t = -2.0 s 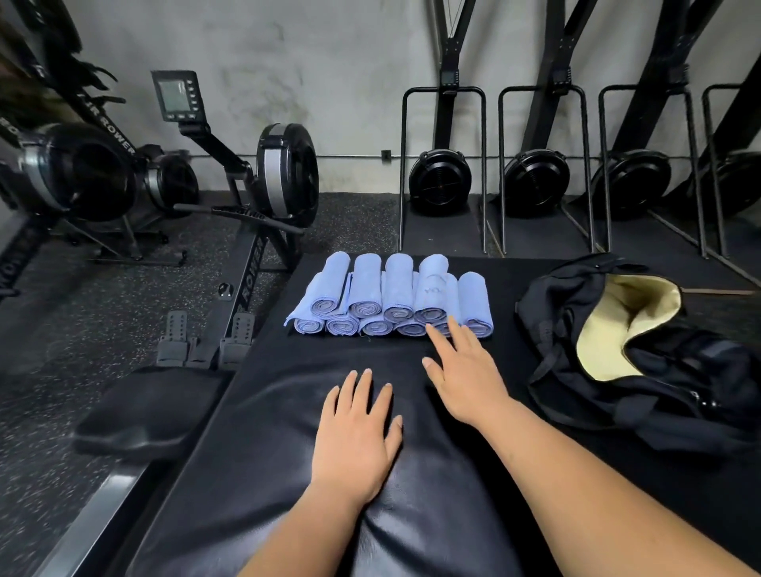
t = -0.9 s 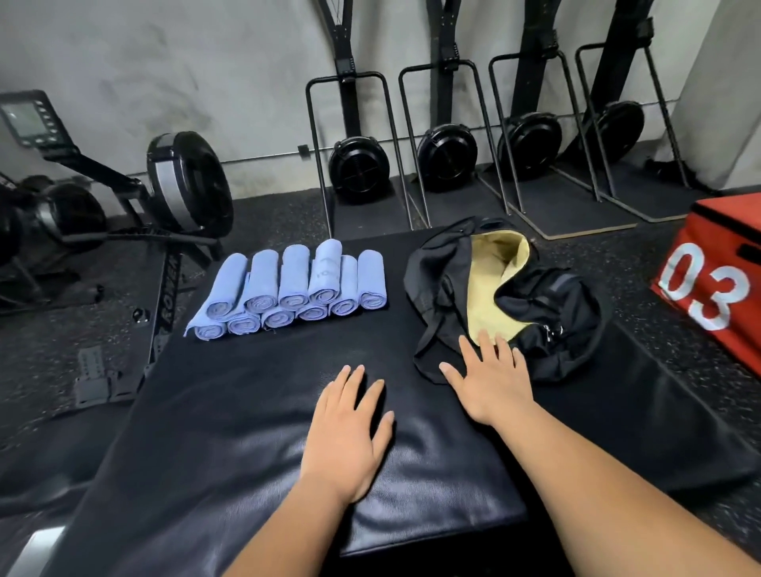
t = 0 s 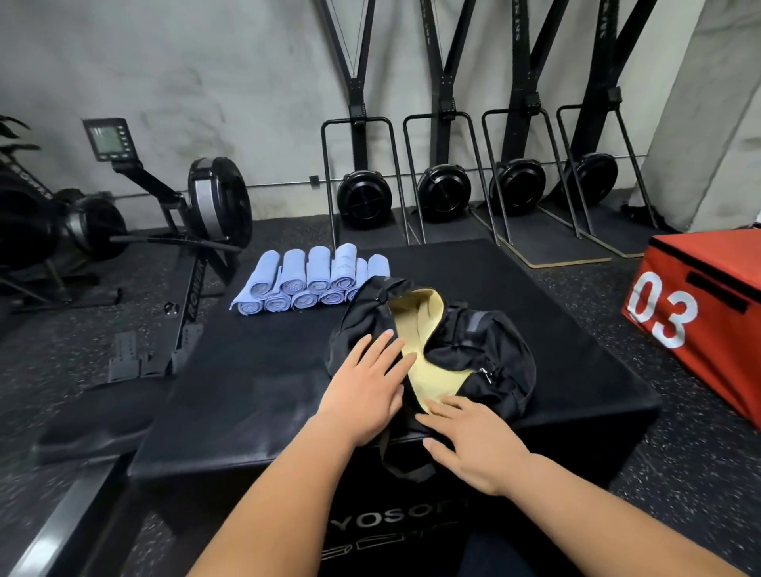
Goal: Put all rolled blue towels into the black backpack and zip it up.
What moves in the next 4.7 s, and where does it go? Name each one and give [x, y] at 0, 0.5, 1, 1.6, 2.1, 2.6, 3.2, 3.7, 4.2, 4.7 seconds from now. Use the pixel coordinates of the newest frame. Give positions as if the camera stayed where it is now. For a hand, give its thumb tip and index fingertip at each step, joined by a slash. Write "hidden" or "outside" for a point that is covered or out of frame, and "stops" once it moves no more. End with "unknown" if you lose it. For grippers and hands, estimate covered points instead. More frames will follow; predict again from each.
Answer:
black backpack with yellow lining: [434, 357] [391, 395] [378, 391] [367, 386] [332, 385] [329, 393] [350, 395] [347, 388] [343, 381] [342, 378]
left hand: [399, 388]/[408, 355] [333, 398]/[315, 409] [320, 405]/[329, 342] [306, 405]/[329, 321] [248, 391]/[277, 317] [268, 420]/[286, 343] [321, 403]/[311, 343] [321, 376]/[310, 332] [323, 377]/[310, 330] [324, 377]/[306, 325]
right hand: [425, 441]/[417, 413] [414, 399]/[414, 402] [423, 385]/[427, 365] [415, 354]/[414, 311] [377, 378]/[348, 299] [371, 386]/[350, 318] [378, 377]/[374, 329] [363, 305]/[370, 312] [367, 297]/[374, 300] [364, 290]/[368, 281]

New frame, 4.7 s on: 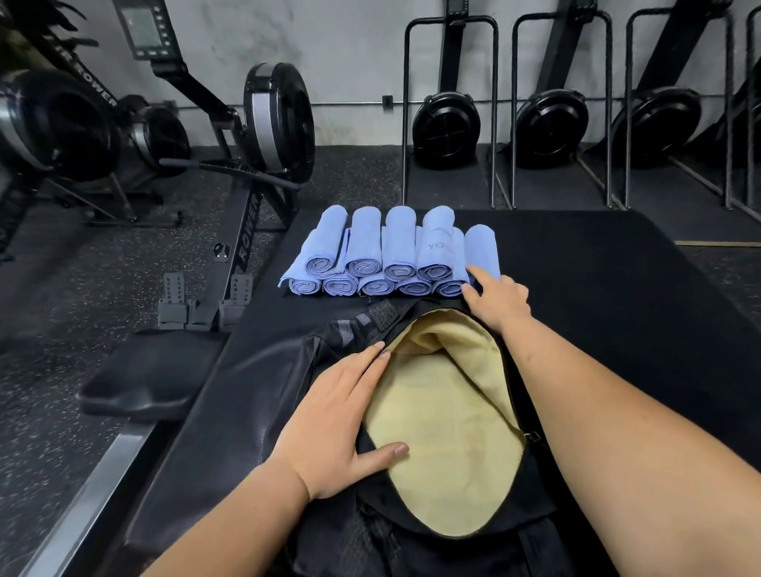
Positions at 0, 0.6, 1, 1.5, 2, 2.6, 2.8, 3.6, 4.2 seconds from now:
black backpack with yellow lining: [434, 446] [431, 444] [435, 466] [427, 506] [435, 499] [441, 478] [438, 468] [412, 470] [418, 443]
rolled blue towel: [482, 253] [500, 255] [496, 261] [444, 390] [392, 407] [352, 391] hidden hidden hidden
left hand: [408, 445]/[386, 351] [409, 448]/[388, 353] [406, 453]/[384, 340] [351, 456]/[347, 324] [330, 479]/[345, 346] [330, 473]/[343, 334] [332, 453]/[345, 332] [354, 375]/[358, 327] [362, 381]/[369, 352]
right hand: [466, 284]/[471, 268] [490, 267]/[505, 261] [507, 305]/[515, 280] [515, 435]/[510, 418] [394, 456]/[397, 456] [335, 457]/[342, 397] [315, 441]/[323, 398] [451, 319]/[425, 325] [438, 257]/[444, 239]

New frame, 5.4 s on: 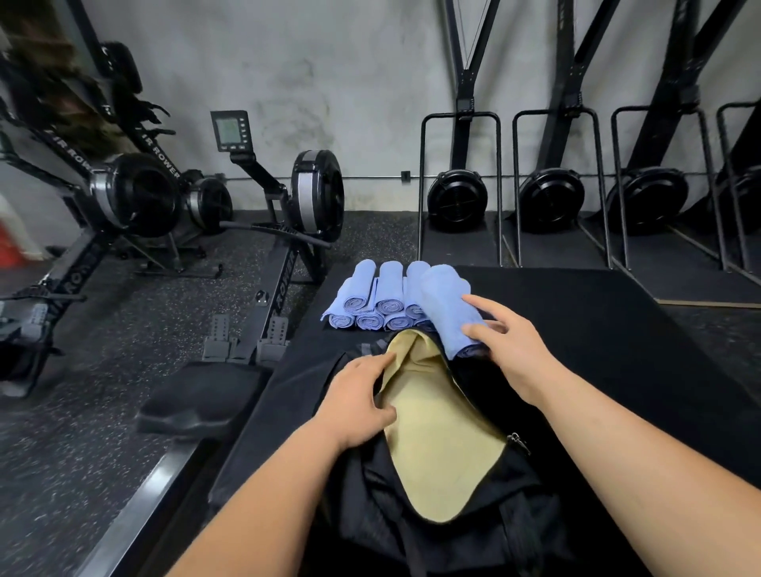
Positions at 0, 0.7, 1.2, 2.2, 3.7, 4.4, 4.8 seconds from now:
black backpack with yellow lining: [440, 458] [439, 463] [444, 453] [428, 466] [424, 443] [453, 464] [446, 472]
rolled blue towel with printed mark: [452, 310] [441, 412] [396, 411] [392, 438] stops
rolled blue towel: [463, 311] [463, 311] [463, 311] [463, 311] [457, 301] [491, 319] [462, 423]
left hand: [390, 413]/[389, 357] [366, 436]/[378, 346] [362, 436]/[380, 352] [372, 395]/[402, 342] [414, 387]/[419, 361] [396, 386]/[414, 345] [380, 387]/[401, 332]
right hand: [463, 329]/[463, 299] [449, 426]/[440, 388] [386, 438]/[394, 395] [430, 375]/[406, 368] [461, 312]/[457, 305] [512, 346]/[506, 325] [511, 437]/[489, 415]

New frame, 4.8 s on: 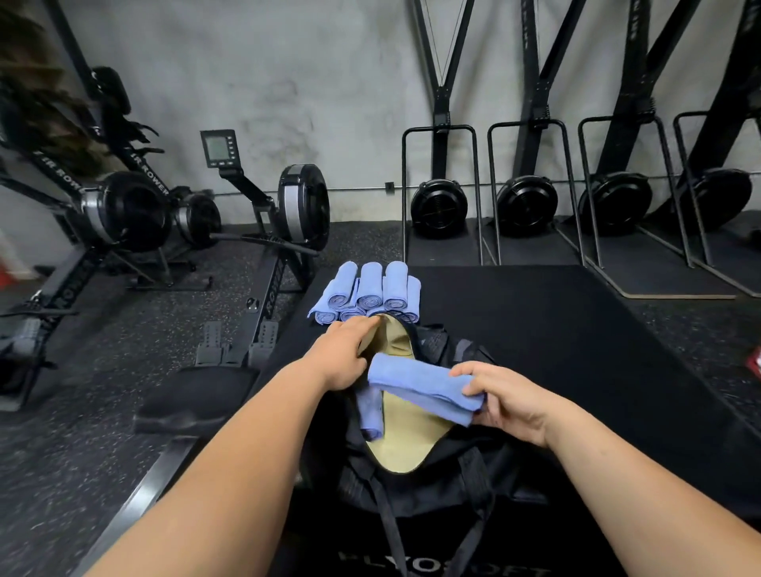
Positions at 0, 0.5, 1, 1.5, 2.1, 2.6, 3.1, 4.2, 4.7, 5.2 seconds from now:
black backpack with yellow lining: [416, 434] [413, 425] [414, 427] [418, 427] [408, 428] [403, 422] [395, 404] [414, 423] [426, 434] [428, 422]
rolled blue towel: [424, 387] [405, 371] [397, 393] [388, 401] [393, 406] stops
rolled blue towel: [396, 285] [396, 285] [396, 285] [396, 285] [396, 285] [396, 285] [393, 282] [436, 294] [471, 347] [438, 379]
left hand: [357, 365]/[376, 319] [358, 371]/[375, 320] [356, 378]/[375, 327] [355, 369]/[379, 325] [394, 356]/[403, 315] [403, 365]/[403, 341] [402, 366]/[401, 337] [406, 372]/[407, 338] [396, 360]/[424, 345] [393, 332]/[415, 296]
right hand: [465, 395]/[448, 380] [428, 411]/[412, 396] [396, 408]/[401, 375] [388, 416]/[391, 385] [421, 317]/[416, 323] [417, 311]/[410, 307] [391, 291]/[392, 279] [437, 299]/[448, 294] [496, 354]/[494, 352] [460, 379]/[463, 380]

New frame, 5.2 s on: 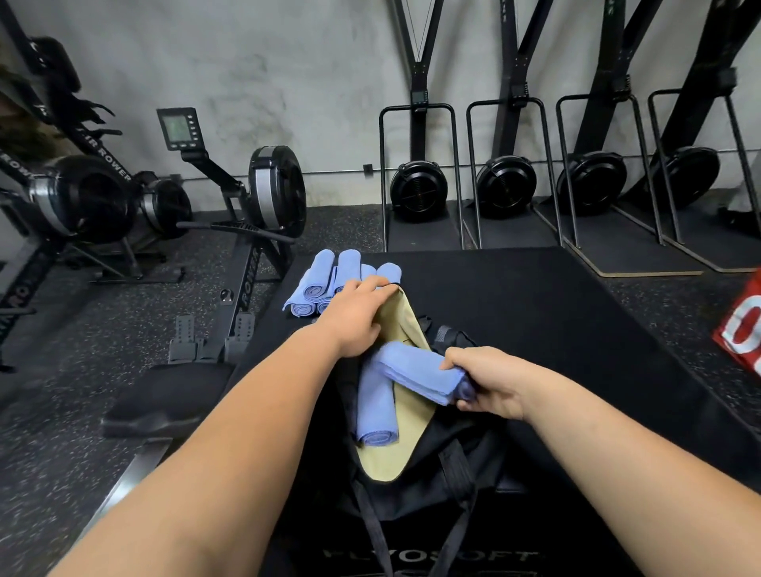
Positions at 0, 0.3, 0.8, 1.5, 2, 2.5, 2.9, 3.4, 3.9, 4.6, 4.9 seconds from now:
black backpack with yellow lining: [410, 416] [403, 417] [401, 413] [398, 419] [398, 417] [398, 419] [390, 414] [372, 401] [371, 406] [395, 416] [398, 419]
rolled blue towel: [420, 372] [410, 361] [410, 352] [405, 389] [405, 395] [413, 398] stops
rolled blue towel: [390, 272] [390, 272] [390, 272] [390, 272] [390, 272] [390, 272] [390, 272] [390, 272] [384, 275] [446, 314] [467, 354]
left hand: [372, 324]/[394, 286] [375, 330]/[397, 287] [377, 341]/[393, 292] [370, 351]/[395, 309] [382, 338]/[418, 313] [427, 396]/[418, 333] [426, 396]/[412, 335] [425, 395]/[409, 334] [423, 397]/[408, 335] [427, 394]/[427, 345] [413, 369]/[416, 319]
right hand: [442, 372]/[445, 373] [438, 385]/[440, 358] [445, 378]/[429, 377] [402, 402]/[414, 391] [411, 399]/[408, 368] [444, 396]/[435, 350] [436, 313]/[421, 314] [390, 300]/[381, 290] [388, 288]/[383, 288] [465, 332]/[476, 326] [495, 368]/[505, 356]

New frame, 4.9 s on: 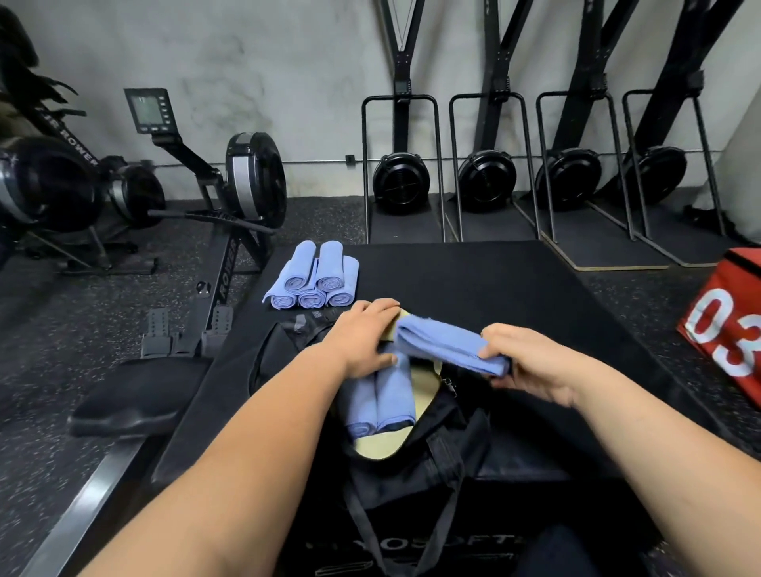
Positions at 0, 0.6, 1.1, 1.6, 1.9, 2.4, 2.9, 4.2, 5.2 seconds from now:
black backpack with yellow lining: [380, 410] [372, 403] [373, 399] [373, 406] [371, 404] [375, 404] [372, 403] [394, 411] [404, 391]
rolled blue towel: [449, 345] [421, 334] [423, 371] [421, 380] [423, 376] [424, 384] [423, 392] [442, 386] hidden
left hand: [396, 360]/[399, 310] [380, 325]/[390, 275] [399, 365]/[401, 306] [411, 386]/[405, 323] [408, 400]/[402, 324] [405, 397]/[399, 317] [405, 402]/[396, 322] [353, 391]/[340, 341] [330, 354]/[342, 342]
right hand: [477, 358]/[487, 346] [453, 360]/[437, 362] [415, 390]/[409, 370] [421, 371]/[424, 364] [444, 389]/[438, 361] [427, 395]/[434, 365] [420, 403]/[415, 362] [422, 403]/[415, 362] [354, 299]/[360, 297]

